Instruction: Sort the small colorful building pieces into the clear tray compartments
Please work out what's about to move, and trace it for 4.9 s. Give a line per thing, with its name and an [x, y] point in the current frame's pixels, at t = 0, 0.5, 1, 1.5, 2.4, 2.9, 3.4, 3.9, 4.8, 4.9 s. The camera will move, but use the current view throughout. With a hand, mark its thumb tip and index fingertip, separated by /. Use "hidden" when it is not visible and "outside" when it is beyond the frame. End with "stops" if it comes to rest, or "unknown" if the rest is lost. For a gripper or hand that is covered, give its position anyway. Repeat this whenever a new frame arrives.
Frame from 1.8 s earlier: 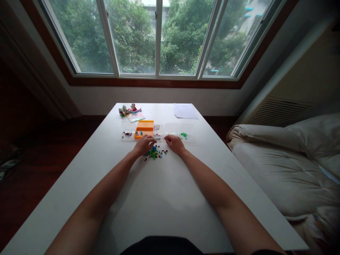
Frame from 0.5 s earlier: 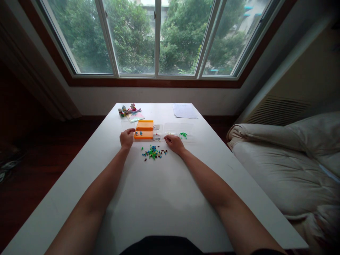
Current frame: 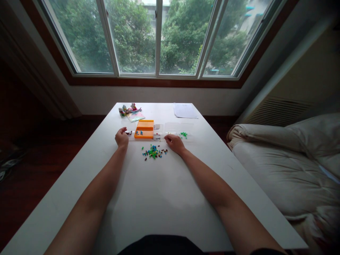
small dark building piece: hidden hidden [158, 144] [132, 132] hidden hidden hidden hidden hidden hidden
green building piece: hidden hidden hidden hidden hidden [150, 141] [156, 141] [181, 130] hidden hidden
left hand: [124, 134]/[126, 128] [156, 144]/[159, 144] [159, 144]/[159, 145] [132, 129]/[132, 130] [142, 147]/[141, 146] [150, 143]/[150, 142] [155, 142]/[156, 142] [153, 146]/[155, 146] [148, 145]/[152, 144] [150, 145]/[153, 144]
right hand: [168, 140]/[164, 139] [167, 140]/[164, 139] [167, 139]/[165, 139] [168, 139]/[165, 139] [167, 140]/[165, 139] [164, 141]/[162, 140] [160, 143]/[158, 143] [184, 131]/[182, 129] [175, 134]/[173, 134] [175, 134]/[173, 134]

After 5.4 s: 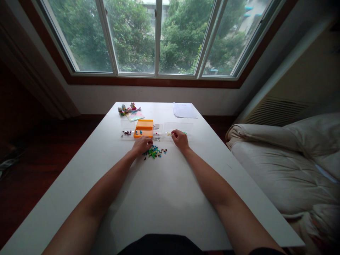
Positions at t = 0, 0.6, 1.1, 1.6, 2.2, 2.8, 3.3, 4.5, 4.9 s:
blue building piece: hidden hidden hidden hidden [149, 140] [139, 129] hidden hidden hidden
green building piece: hidden hidden hidden hidden hidden hidden hidden [161, 138] [181, 130]
left hand: [151, 144]/[152, 145] [148, 144]/[150, 144] [148, 145]/[150, 144] [149, 145]/[150, 145] [148, 141]/[150, 142] [139, 130]/[140, 130] [143, 144]/[145, 144] [153, 142]/[153, 142] [146, 145]/[147, 146]
right hand: [173, 135]/[172, 134] [173, 135]/[171, 135] [173, 135]/[171, 135] [173, 135]/[171, 135] [172, 135]/[170, 135] [167, 139]/[165, 139] [167, 139]/[165, 139] [162, 139]/[161, 139] [181, 130]/[181, 130]

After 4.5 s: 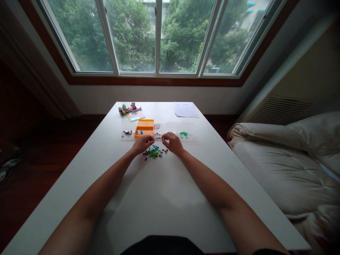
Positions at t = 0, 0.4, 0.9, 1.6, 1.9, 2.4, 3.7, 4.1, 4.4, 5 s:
green building piece: [162, 138] [182, 130] hidden hidden hidden hidden hidden hidden hidden hidden
white building piece: hidden hidden hidden [153, 140] [157, 141] [171, 133] hidden hidden hidden hidden
left hand: [154, 142]/[154, 143] [146, 146]/[148, 146] [145, 148]/[147, 148] [152, 143]/[153, 143] [156, 143]/[156, 142] [147, 144]/[147, 144] [150, 139]/[148, 142] [149, 139]/[147, 142] [150, 140]/[148, 143] [152, 145]/[153, 144]
right hand: [163, 140]/[162, 140] [183, 130]/[182, 130] [170, 136]/[169, 136] [160, 142]/[159, 142] [157, 143]/[157, 143] [172, 132]/[172, 134] [157, 144]/[154, 142] [153, 143]/[153, 144] [158, 139]/[157, 141] [170, 132]/[166, 132]

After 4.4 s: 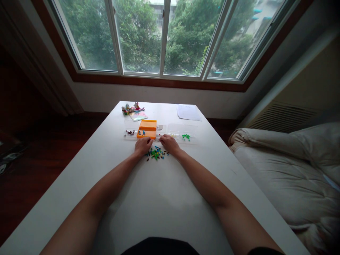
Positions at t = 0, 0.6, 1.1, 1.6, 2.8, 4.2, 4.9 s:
blue building piece: hidden [156, 145] [152, 138] [143, 133] hidden hidden hidden
left hand: [153, 140]/[151, 143] [155, 146]/[156, 145] [152, 140]/[153, 140] [143, 133]/[142, 132] [148, 148]/[148, 148] [140, 137]/[140, 137] [145, 155]/[146, 154]
right hand: [161, 140]/[160, 142] [173, 134]/[170, 133] [169, 137]/[167, 136] [168, 138]/[165, 138] stops

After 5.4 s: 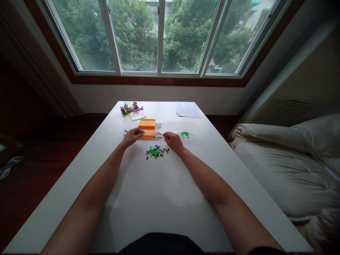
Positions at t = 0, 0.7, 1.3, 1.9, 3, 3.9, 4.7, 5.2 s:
dark brown building piece: [147, 158] [147, 158] [149, 157] [149, 148] [129, 130] hidden hidden hidden
green building piece: hidden hidden hidden hidden hidden hidden [152, 152] [183, 130]
left hand: [143, 135]/[142, 135] [145, 150]/[142, 150] [146, 159]/[149, 159] [146, 149]/[147, 149] [127, 132]/[129, 130] [132, 133]/[134, 131] [148, 145]/[150, 145] [147, 145]/[149, 145]
right hand: [166, 137]/[163, 137] [166, 137]/[163, 137] [166, 137]/[163, 137] [166, 137]/[163, 137] [166, 137]/[163, 137] [157, 150]/[158, 151] [156, 155]/[156, 155] [184, 128]/[184, 128]

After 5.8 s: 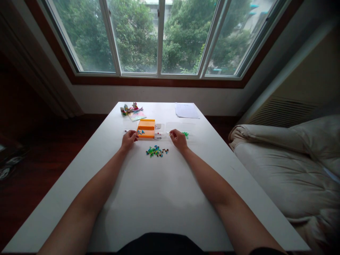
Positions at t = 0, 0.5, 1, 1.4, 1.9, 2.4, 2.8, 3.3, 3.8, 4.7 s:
dark red building piece: [137, 135] [129, 131] hidden hidden hidden hidden hidden hidden hidden hidden
blue building piece: hidden hidden hidden hidden [152, 145] [147, 141] [145, 141] [140, 130] [140, 133] hidden
left hand: [137, 134]/[137, 134] [128, 130]/[128, 130] [135, 134]/[137, 132] [149, 146]/[151, 145] [152, 146]/[156, 146] [147, 143]/[148, 143] [145, 142]/[146, 142] [140, 131]/[140, 130] [141, 134]/[142, 133] [141, 135]/[143, 134]
right hand: [172, 134]/[170, 134] [171, 135]/[170, 135] [170, 137]/[168, 137] [162, 143]/[160, 144] [160, 143]/[159, 144] [162, 142]/[160, 143] [162, 142]/[160, 144] [158, 144]/[157, 144] [152, 149]/[150, 149] [154, 149]/[151, 149]

